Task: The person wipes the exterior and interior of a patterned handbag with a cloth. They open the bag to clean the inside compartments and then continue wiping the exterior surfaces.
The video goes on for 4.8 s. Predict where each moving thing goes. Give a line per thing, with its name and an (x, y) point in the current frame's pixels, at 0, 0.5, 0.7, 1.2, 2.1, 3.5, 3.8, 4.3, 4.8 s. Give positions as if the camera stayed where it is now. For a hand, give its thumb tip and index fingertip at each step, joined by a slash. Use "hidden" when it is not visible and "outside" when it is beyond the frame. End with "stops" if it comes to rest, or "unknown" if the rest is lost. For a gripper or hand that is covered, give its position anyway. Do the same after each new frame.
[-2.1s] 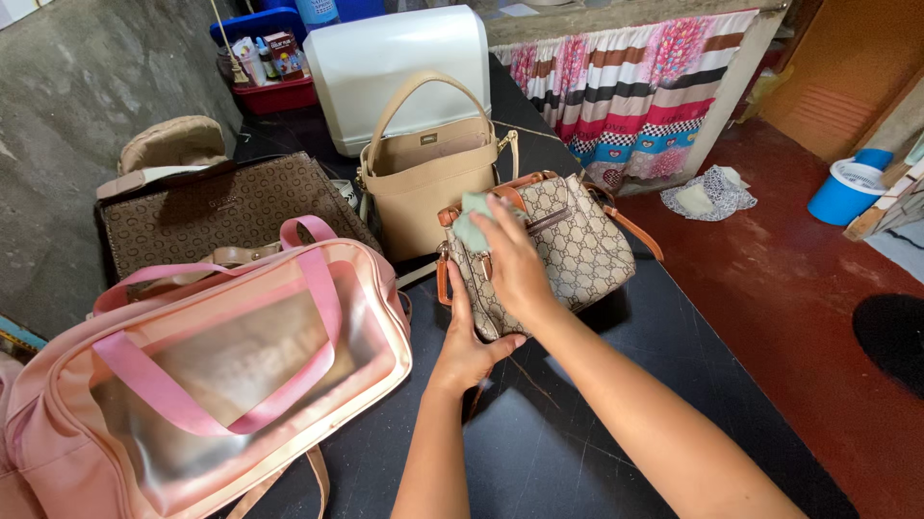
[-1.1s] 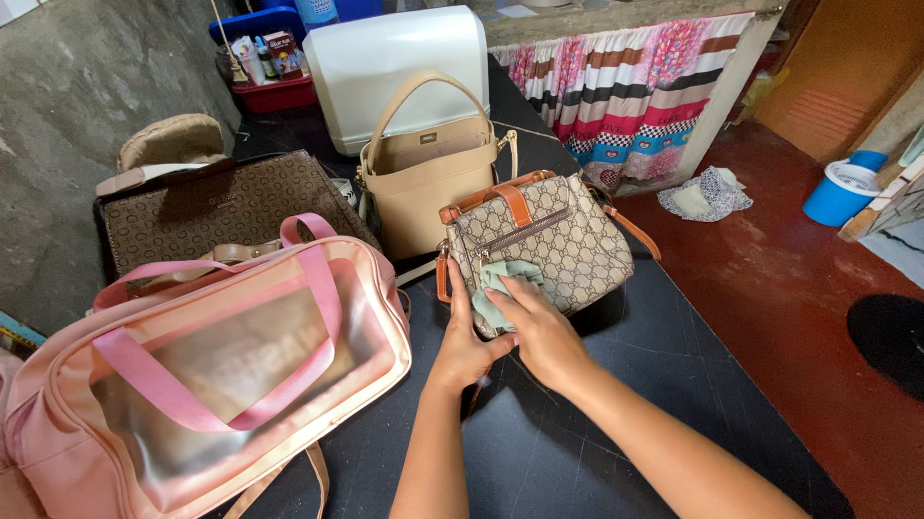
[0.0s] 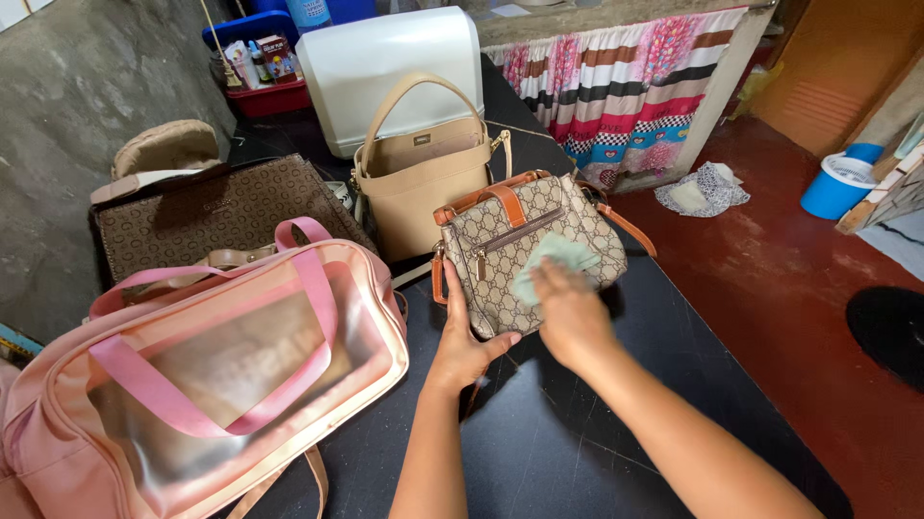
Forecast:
pale green cloth: (553, 265) (589, 234) (552, 255) (579, 228) (555, 196) (468, 248) (557, 218) (516, 240) (526, 254)
right hand: (560, 307)/(535, 269) (584, 285)/(573, 237) (556, 306)/(535, 260) (571, 283)/(564, 229) (559, 225)/(547, 188) (492, 291)/(456, 267) (567, 262)/(540, 226) (537, 285)/(505, 243) (532, 311)/(513, 261)

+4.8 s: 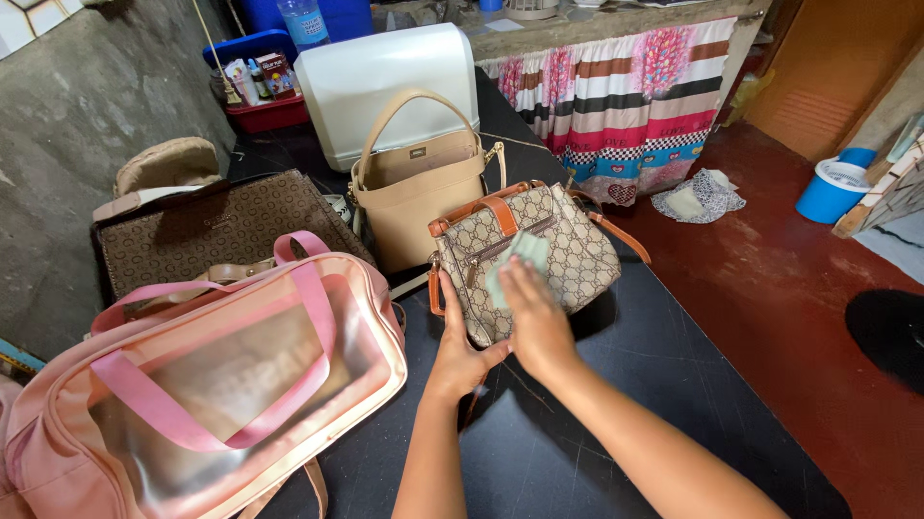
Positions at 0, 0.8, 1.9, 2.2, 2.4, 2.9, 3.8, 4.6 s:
pale green cloth: (517, 262) (546, 208) (562, 233) (502, 262) (536, 238) (480, 235) (474, 243) (544, 279)
right hand: (524, 319)/(504, 270) (579, 241)/(545, 205) (563, 275)/(558, 225) (519, 299)/(495, 252) (546, 280)/(527, 233) (491, 273)/(464, 236) (491, 281)/(457, 251) (572, 315)/(534, 290)

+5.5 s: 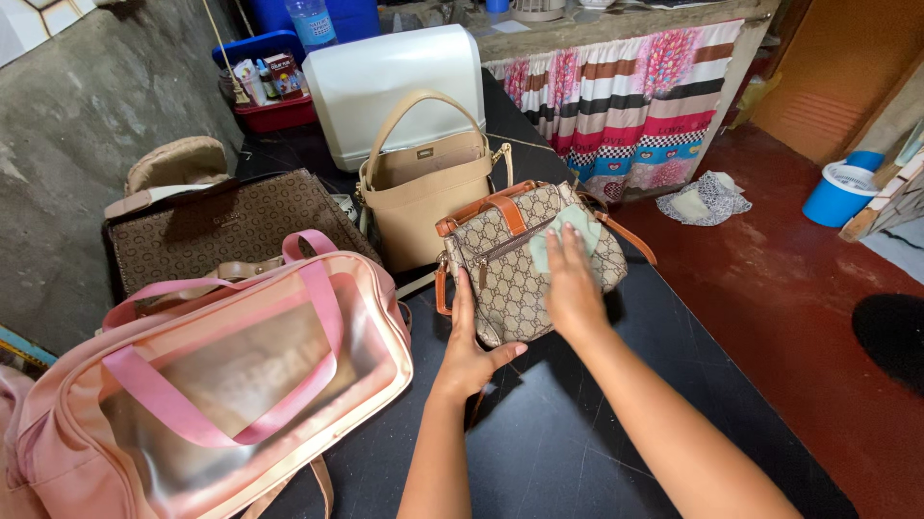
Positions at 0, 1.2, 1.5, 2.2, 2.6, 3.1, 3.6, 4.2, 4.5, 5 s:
pale green cloth: (566, 235) (543, 225) (525, 233) (492, 226) (534, 199) (498, 212) (465, 260) (507, 256) stops
right hand: (563, 286)/(551, 232) (552, 270)/(538, 213) (531, 282)/(517, 223) (505, 261)/(472, 221) (534, 231)/(513, 189) (523, 242)/(492, 204) (487, 288)/(451, 258) (520, 288)/(510, 254) (528, 287)/(509, 254) (520, 294)/(508, 252)

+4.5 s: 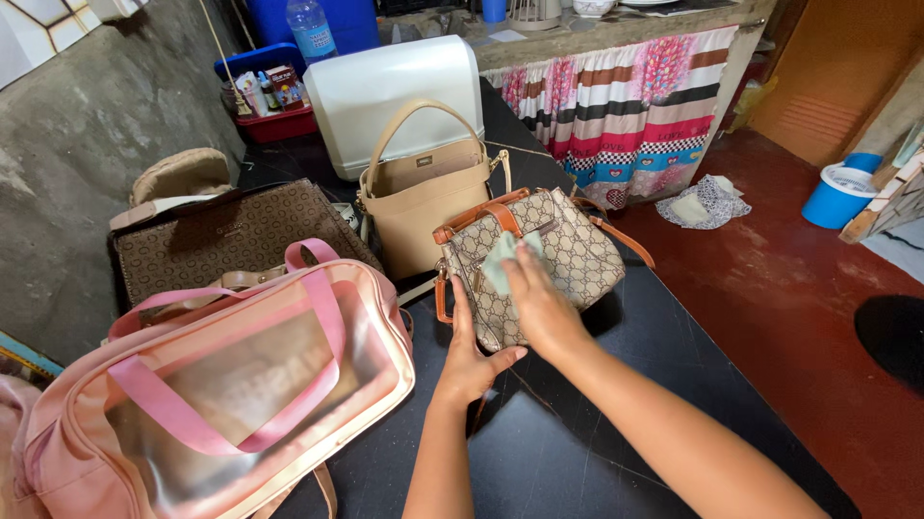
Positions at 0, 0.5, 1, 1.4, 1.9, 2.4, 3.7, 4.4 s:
pale green cloth: (510, 259) (510, 265) (542, 242) (505, 267) (558, 244) (501, 267) (557, 218) (540, 286)
right hand: (528, 292)/(508, 259) (520, 299)/(508, 258) (537, 283)/(536, 237) (521, 304)/(498, 268) (559, 284)/(545, 247) (524, 305)/(497, 267) (584, 242)/(556, 209) (542, 311)/(528, 284)

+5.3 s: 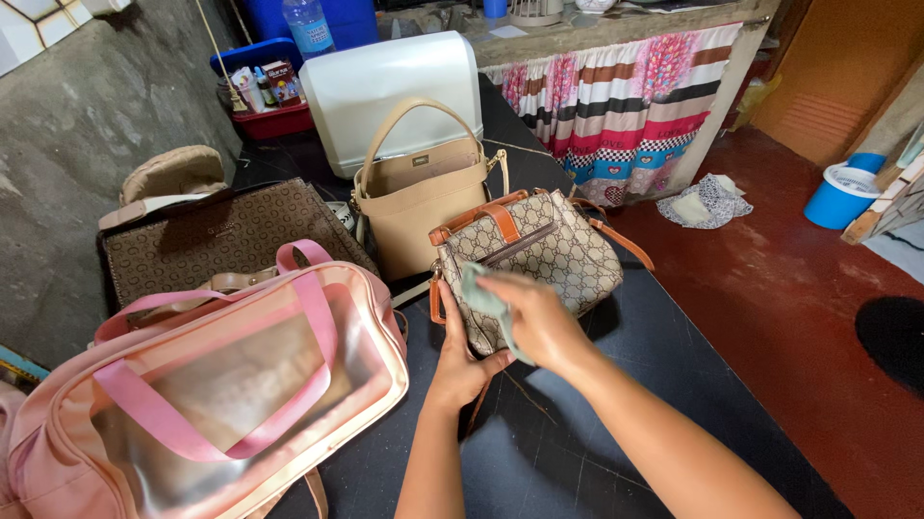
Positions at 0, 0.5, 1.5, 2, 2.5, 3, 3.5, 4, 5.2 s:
pale green cloth: (488, 303) (475, 253) (519, 283) (514, 282) (539, 257) (524, 254) (524, 248) (476, 257) (528, 263)
right hand: (511, 307)/(477, 276) (492, 310)/(463, 272) (542, 322)/(507, 299) (521, 331)/(498, 290) (523, 284)/(525, 252) (480, 289)/(497, 273) (492, 278)/(503, 272) (484, 302)/(458, 273) (528, 305)/(518, 266)

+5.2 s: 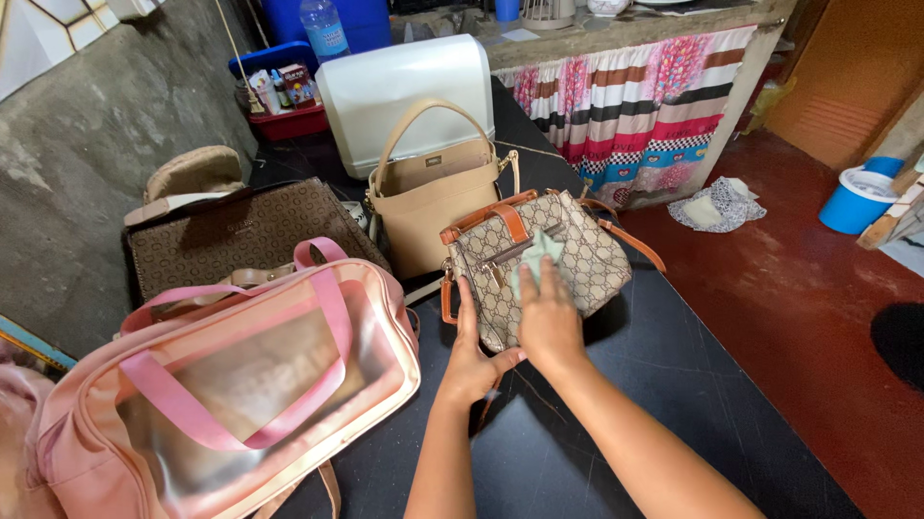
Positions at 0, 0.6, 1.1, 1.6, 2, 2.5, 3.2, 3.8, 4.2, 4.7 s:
pale green cloth: (537, 261) (526, 290) (567, 216) (542, 292) (592, 257) (542, 305) (573, 239) (530, 246) (536, 214) (522, 214)
right hand: (537, 302)/(528, 264) (555, 329)/(520, 304) (575, 250)/(552, 214) (540, 336)/(520, 300) (577, 298)/(566, 259) (543, 296)/(528, 276) (577, 281)/(564, 246) (556, 282)/(525, 249) (544, 240)/(544, 198) (541, 243)/(522, 203)

